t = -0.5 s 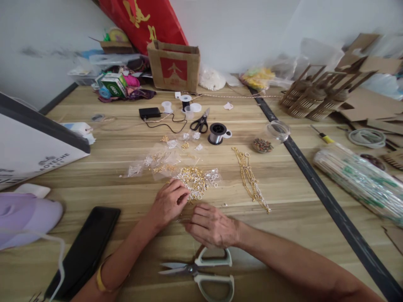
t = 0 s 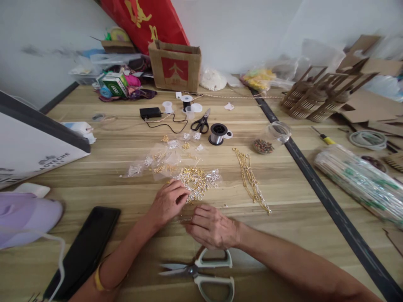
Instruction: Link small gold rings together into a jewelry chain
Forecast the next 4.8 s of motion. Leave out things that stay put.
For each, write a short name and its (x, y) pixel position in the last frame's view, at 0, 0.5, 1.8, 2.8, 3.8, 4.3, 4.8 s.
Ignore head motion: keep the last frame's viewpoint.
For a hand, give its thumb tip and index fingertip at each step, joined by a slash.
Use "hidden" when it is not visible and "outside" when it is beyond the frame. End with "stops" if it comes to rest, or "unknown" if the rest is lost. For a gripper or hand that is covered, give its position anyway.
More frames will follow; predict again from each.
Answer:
left hand: (187, 193)/(190, 196) (192, 197)/(192, 203) (179, 189)/(185, 186) (180, 188)/(185, 183) (174, 180)/(182, 178) (175, 180)/(183, 174) (175, 182)/(185, 172)
right hand: (190, 232)/(189, 232) (190, 231)/(188, 233) (189, 231)/(182, 228) (189, 230)/(186, 230) stops

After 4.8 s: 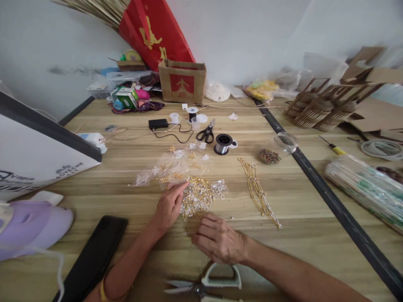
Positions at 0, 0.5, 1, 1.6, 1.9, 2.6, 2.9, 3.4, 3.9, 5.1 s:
small clear bag of silver beads: (193, 147) (193, 147) (193, 147) (193, 147) (193, 147) (192, 146) (191, 147) (190, 146) hidden (167, 190)
left hand: (182, 192)/(191, 183) (181, 191)/(190, 184) (184, 197)/(193, 191) (185, 168)/(190, 164) unknown

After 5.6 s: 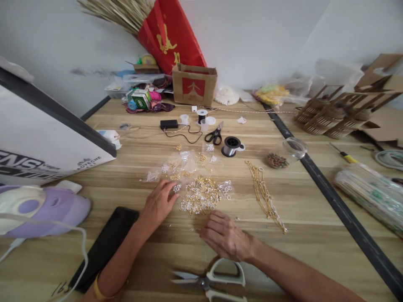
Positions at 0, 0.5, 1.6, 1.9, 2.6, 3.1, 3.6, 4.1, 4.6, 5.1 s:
left hand: (176, 194)/(177, 185) (174, 194)/(174, 187) (177, 191)/(181, 184) (185, 187)/(186, 190) (186, 187)/(186, 193) (187, 188)/(189, 192) (204, 211)/(202, 214) (207, 214)/(204, 218) (208, 215)/(205, 220) (208, 217)/(205, 221)
right hand: (203, 237)/(201, 238) (203, 237)/(202, 238) (203, 238)/(202, 238) (203, 237)/(201, 238) (203, 238)/(202, 239) (205, 237)/(203, 237) (214, 221)/(213, 225) stops

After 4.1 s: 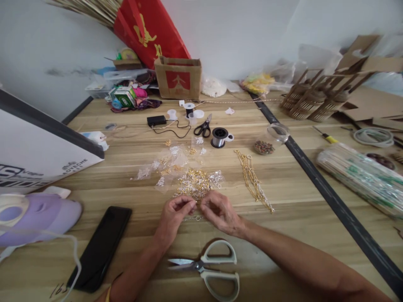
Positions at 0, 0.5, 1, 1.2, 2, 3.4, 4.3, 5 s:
right hand: (203, 206)/(204, 211) (203, 209)/(204, 214) (202, 209)/(204, 214) (203, 209)/(204, 214) (200, 209)/(200, 213) (193, 218)/(194, 211) (198, 212)/(198, 215) (197, 212)/(198, 213)

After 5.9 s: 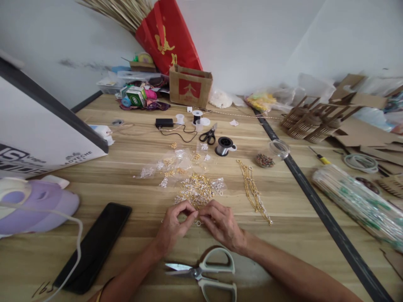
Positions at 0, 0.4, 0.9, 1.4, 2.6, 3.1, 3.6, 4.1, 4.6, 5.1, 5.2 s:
left hand: (196, 212)/(195, 218) (197, 213)/(196, 219) (190, 205)/(187, 211) (199, 216)/(204, 217) (201, 221)/(208, 222) (199, 223)/(204, 227) (197, 215)/(200, 218) (182, 196)/(184, 197) (183, 200)/(184, 201) stops
right hand: (203, 218)/(198, 218) (203, 219)/(199, 220) (201, 236)/(195, 235) (196, 246)/(196, 249) (196, 245)/(195, 247) (196, 245)/(193, 246) (197, 244)/(195, 245) stops

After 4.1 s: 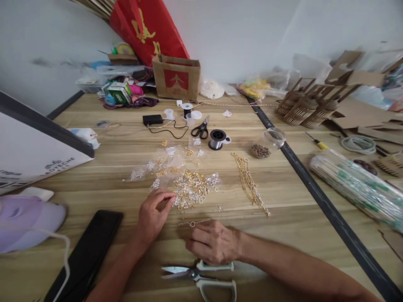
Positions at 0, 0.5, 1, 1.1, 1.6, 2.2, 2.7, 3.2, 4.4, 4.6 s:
left hand: (174, 198)/(176, 198) (176, 201)/(177, 202) (173, 200)/(174, 203) (173, 199)/(175, 202) (182, 198)/(184, 200) (177, 198)/(182, 199) (174, 201)/(175, 203) stops

